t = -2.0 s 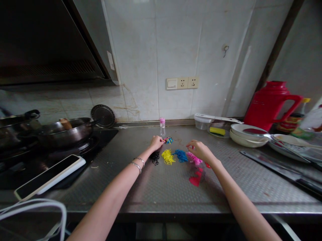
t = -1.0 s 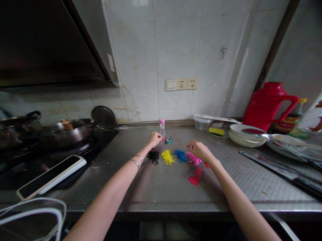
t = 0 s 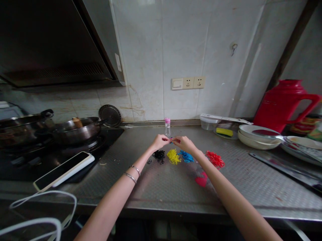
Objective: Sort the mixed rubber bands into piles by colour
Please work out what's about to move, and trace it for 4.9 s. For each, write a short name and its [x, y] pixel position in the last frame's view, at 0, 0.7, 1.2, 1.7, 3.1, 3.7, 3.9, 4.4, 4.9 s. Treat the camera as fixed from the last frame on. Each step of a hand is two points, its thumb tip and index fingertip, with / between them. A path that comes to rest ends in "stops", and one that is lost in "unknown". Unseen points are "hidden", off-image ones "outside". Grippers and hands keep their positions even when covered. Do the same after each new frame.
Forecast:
pink rubber band: [171, 140] [170, 141] [172, 145] [197, 148] hidden hidden hidden hidden hidden
left hand: [170, 141]/[171, 141] [166, 143]/[166, 143] [172, 146]/[172, 146] [160, 143]/[161, 143] [167, 139]/[168, 140] [165, 133]/[166, 134] [168, 135]/[168, 135] [174, 142]/[175, 142] [169, 141]/[170, 140]
right hand: [174, 142]/[173, 141] [174, 147]/[171, 141] [175, 148]/[173, 147] [197, 149]/[196, 150] [184, 145]/[183, 146] [184, 145]/[183, 147] [182, 145]/[180, 145] [176, 147]/[174, 147] [188, 142]/[190, 147]

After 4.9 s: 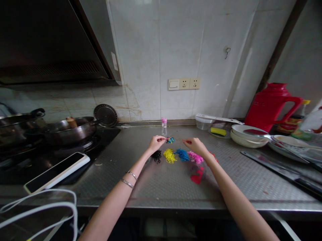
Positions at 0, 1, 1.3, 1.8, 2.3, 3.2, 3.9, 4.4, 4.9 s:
blue rubber band: hidden hidden hidden [172, 140] [172, 140] [169, 140] [178, 142] [182, 147] hidden
yellow rubber band: hidden hidden hidden hidden hidden [168, 141] [167, 143] [167, 149] hidden
left hand: [165, 140]/[166, 140] [154, 140]/[156, 138] [154, 140]/[157, 139] [154, 140]/[157, 138] [155, 140]/[158, 139] [168, 143]/[170, 139] [166, 144]/[167, 143] [168, 150]/[169, 145] [167, 148]/[169, 146]
right hand: [184, 142]/[186, 146] [181, 139]/[179, 139] [176, 141]/[176, 142] [174, 139]/[174, 141] [173, 142]/[173, 142] [169, 142]/[168, 143] [179, 143]/[179, 143] [184, 145]/[182, 146] [184, 145]/[179, 145]

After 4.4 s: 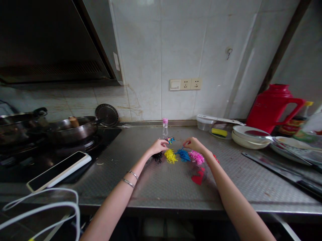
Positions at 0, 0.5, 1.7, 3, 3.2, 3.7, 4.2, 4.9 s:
black rubber band: hidden hidden [167, 143] [155, 148] hidden hidden hidden hidden
blue rubber band: hidden hidden hidden hidden hidden [171, 140] [173, 140] [184, 148]
left hand: [169, 150]/[170, 145] [168, 148]/[170, 146] [167, 144]/[166, 145] [153, 149]/[155, 150] [152, 146]/[153, 147] [151, 145]/[152, 145] [151, 145]/[152, 145] [153, 145]/[155, 145]
right hand: [185, 146]/[183, 146] [184, 145]/[180, 145] [183, 143]/[180, 144] [183, 145]/[180, 145] [181, 144]/[178, 144] [173, 143]/[172, 143] [174, 141]/[173, 142] [187, 149]/[185, 149]

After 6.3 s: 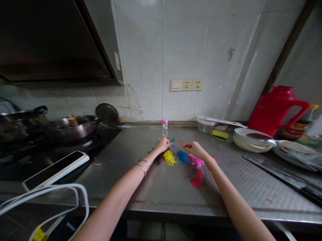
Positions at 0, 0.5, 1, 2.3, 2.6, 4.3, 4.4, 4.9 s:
yellow rubber band: [170, 143] [167, 150] hidden hidden hidden hidden hidden hidden
left hand: [170, 145]/[170, 147] [166, 150]/[168, 150] [157, 142]/[158, 142] [154, 146]/[154, 145] [160, 144]/[158, 143] [162, 139]/[161, 143] [157, 136]/[158, 140] [155, 133]/[156, 139]
right hand: [185, 148]/[183, 149] [183, 147]/[181, 148] [180, 146]/[177, 145] [185, 147]/[182, 146] [186, 147]/[183, 147] [184, 149]/[181, 148] [183, 148]/[180, 147] [170, 143]/[169, 141]

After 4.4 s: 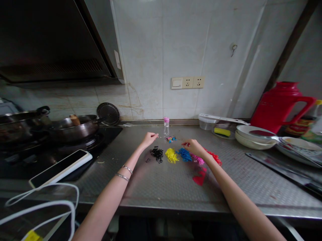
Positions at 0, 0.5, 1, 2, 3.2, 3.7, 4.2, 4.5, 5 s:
left hand: [159, 135]/[159, 139] [157, 131]/[158, 137] [156, 131]/[158, 138] [158, 136]/[158, 140] [172, 142]/[173, 143] [177, 142]/[176, 144] [158, 136]/[159, 140] stops
right hand: [185, 146]/[181, 145] [172, 142]/[171, 139] [169, 140]/[169, 140] [177, 143]/[175, 143] [186, 143]/[184, 144] [186, 142]/[184, 143] [178, 144]/[177, 143] [173, 145]/[173, 141] [180, 144]/[178, 139]

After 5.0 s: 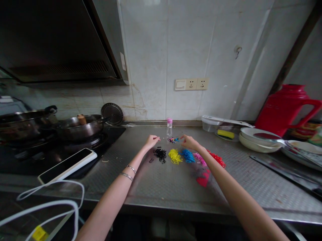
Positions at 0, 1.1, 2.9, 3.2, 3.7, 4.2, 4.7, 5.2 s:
blue rubber band: hidden hidden hidden [177, 139] [177, 139] [175, 136] [187, 150] hidden
left hand: [159, 137]/[160, 141] [160, 141]/[161, 144] [173, 139]/[172, 141] unknown
right hand: [183, 145]/[181, 140] [179, 141]/[180, 141] [195, 144]/[192, 144] stops

